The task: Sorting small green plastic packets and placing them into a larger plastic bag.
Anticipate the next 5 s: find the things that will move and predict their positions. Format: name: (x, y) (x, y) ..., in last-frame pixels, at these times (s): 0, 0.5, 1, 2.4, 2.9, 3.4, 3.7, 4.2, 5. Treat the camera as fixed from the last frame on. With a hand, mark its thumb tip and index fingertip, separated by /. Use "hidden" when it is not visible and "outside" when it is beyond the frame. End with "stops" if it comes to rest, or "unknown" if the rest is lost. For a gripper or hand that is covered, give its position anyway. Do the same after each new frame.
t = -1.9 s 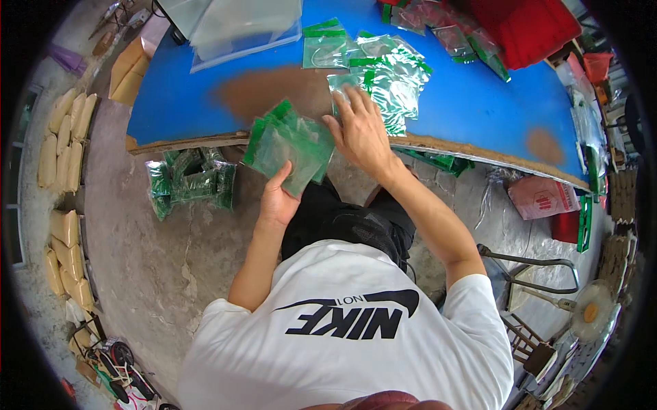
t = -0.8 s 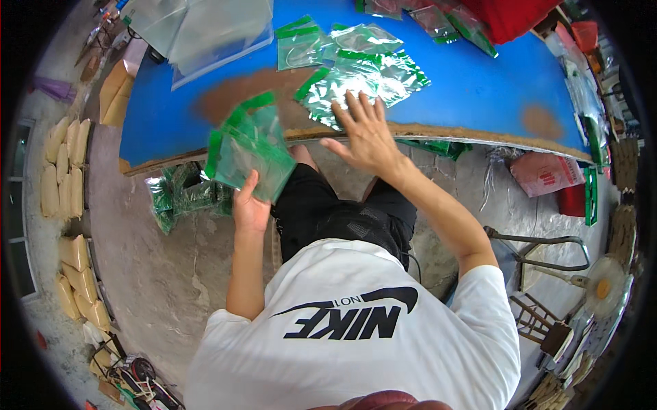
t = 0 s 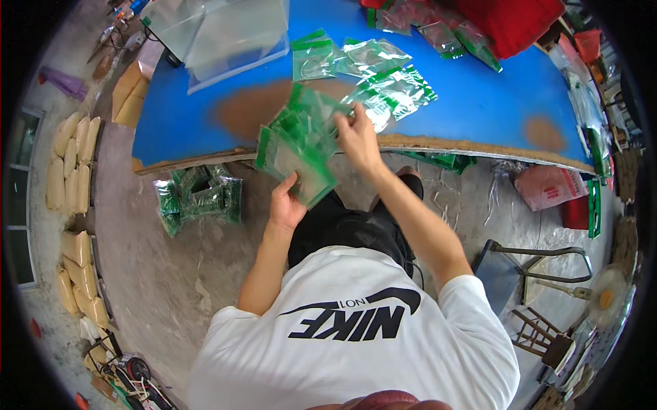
stack of green plastic packets: (296, 159) (293, 151) (315, 160) (291, 157) (258, 78) (265, 96) (281, 89) (178, 56) (188, 39)
left hand: (293, 174)/(299, 161) (299, 161)/(302, 148) (309, 176)/(316, 165) (292, 167)/(291, 155) (263, 120)/(255, 96) (273, 117)/(238, 76) (255, 168)/(247, 164) (278, 203)/(279, 206) (273, 194)/(272, 201)
right hand: (338, 114)/(342, 114) (376, 111)/(374, 112) (343, 137)/(347, 139) (313, 78)/(311, 68) (276, 115)/(280, 75) (272, 114)/(271, 97) (277, 104)/(280, 89) (202, 92)/(206, 79) (208, 68)/(224, 50)

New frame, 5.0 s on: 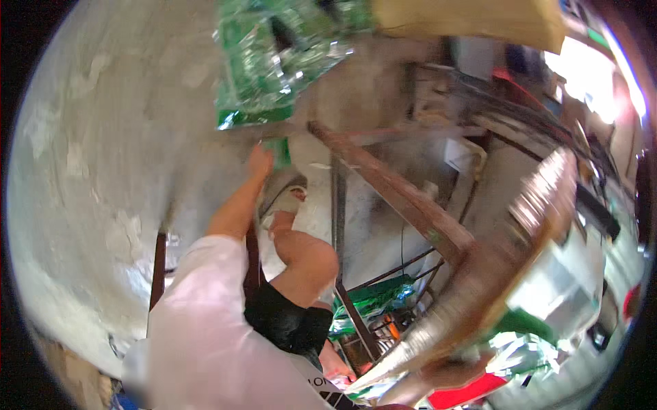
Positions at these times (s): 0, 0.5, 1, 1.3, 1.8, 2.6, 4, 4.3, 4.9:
stack of green plastic packets: (521, 343) (437, 358) (405, 378) (401, 369) (404, 373) (389, 375) (379, 371) (369, 365) (356, 340)
clear packet with green header: (434, 341) (434, 341) (434, 341) (434, 341) (434, 341) (434, 341) (434, 341) (409, 343) hidden
clear packet with green header: (452, 328) (452, 328) (452, 328) (452, 328) (452, 328) (452, 328) (452, 328) (433, 328) hidden
clear packet with green header: (275, 153) (431, 387) hidden hidden hidden hidden hidden hidden hidden
left hand: (267, 153)/(257, 147) (353, 363)/(350, 349) (402, 400)/(433, 369) (387, 383)/(415, 362) (387, 377)/(401, 365) (384, 380)/(394, 373) (372, 373)/(375, 350) (361, 378)/(369, 354) (332, 358)/(343, 333)
right hand: (482, 349)/(486, 339) (435, 377)/(437, 342) (392, 384)/(422, 373) (378, 368)/(407, 365) (380, 383)/(400, 369) outside (382, 389)/(392, 362) (378, 369)/(394, 357) (402, 366)/(409, 357)

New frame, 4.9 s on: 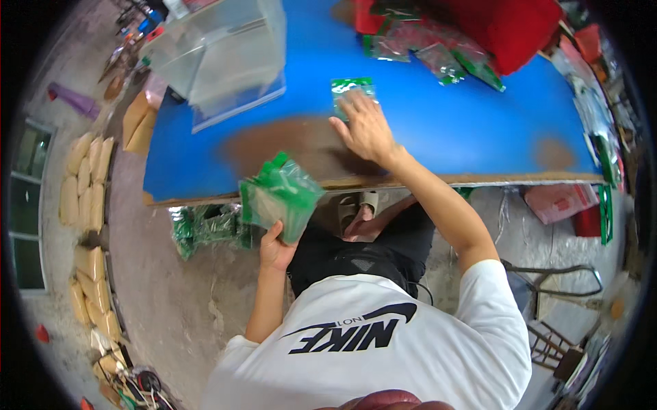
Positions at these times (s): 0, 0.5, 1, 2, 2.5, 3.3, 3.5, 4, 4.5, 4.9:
stack of green plastic packets: (280, 197) (290, 202) (282, 213) (279, 202) (293, 201) (308, 198) (306, 201) (300, 200) (279, 207) (268, 205)
loose pile of green packets: (431, 49) (437, 49) (416, 65) (392, 90) stops
clear packet with green header: hidden hidden (411, 95) (387, 131) (317, 168) hidden hidden hidden hidden hidden
clear packet with green header: hidden hidden hidden hidden hidden hidden (360, 126) (361, 140) (353, 133) (349, 144)
left hand: (277, 224)/(280, 207) (282, 228)/(291, 211) (273, 238)/(284, 219) (281, 218)/(284, 200) (286, 228)/(293, 207) (294, 226)/(304, 203) (289, 230)/(302, 209) (295, 225)/(304, 200) (267, 237)/(279, 216) (265, 231)/(272, 210)
right hand: (327, 135)/(329, 122) (391, 51)/(409, 35) (395, 65)/(419, 49) (316, 175)/(312, 159) (332, 185)/(337, 179) (394, 109)/(412, 94) (354, 136)/(374, 118) (336, 164)/(337, 155) (334, 157)/(342, 129) (313, 182)/(314, 169)

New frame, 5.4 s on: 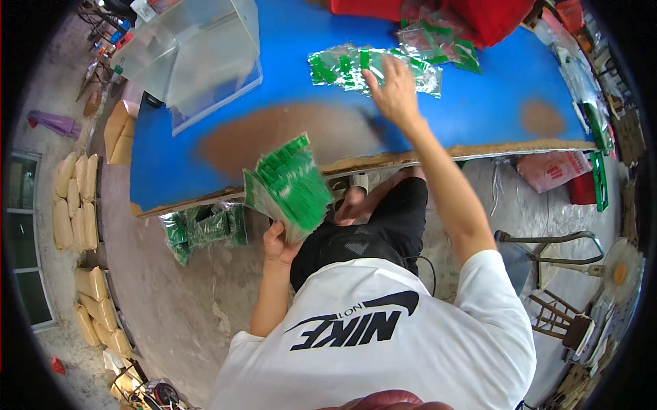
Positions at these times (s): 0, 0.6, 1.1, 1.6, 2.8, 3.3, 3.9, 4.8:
stack of green plastic packets: (289, 190) (278, 187) (275, 189) (270, 124) (277, 130) (276, 143) (267, 160) (284, 158)
left hand: (275, 225)/(289, 203) (274, 219)/(286, 189) (268, 223)/(286, 187) (284, 168)/(265, 131) (286, 141)/(264, 114) (251, 143)/(279, 128) (252, 164)/(273, 143) (274, 156)/(297, 134)
right hand: (360, 81)/(378, 69) (314, 153)/(318, 135) (320, 171)/(309, 160) (294, 168)/(300, 79) (291, 158)/(296, 108) (256, 140)/(291, 120) (291, 205)/(303, 185) (335, 161)/(331, 149)

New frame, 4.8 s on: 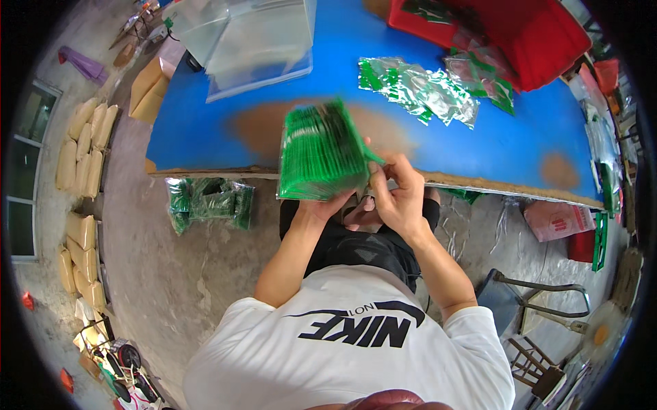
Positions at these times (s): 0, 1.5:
stack of green plastic packets: (322, 150) (294, 164)
left hand: (311, 146)/(339, 130) (285, 159)/(315, 149)
right hand: (373, 166)/(373, 153) (341, 199)/(348, 169)

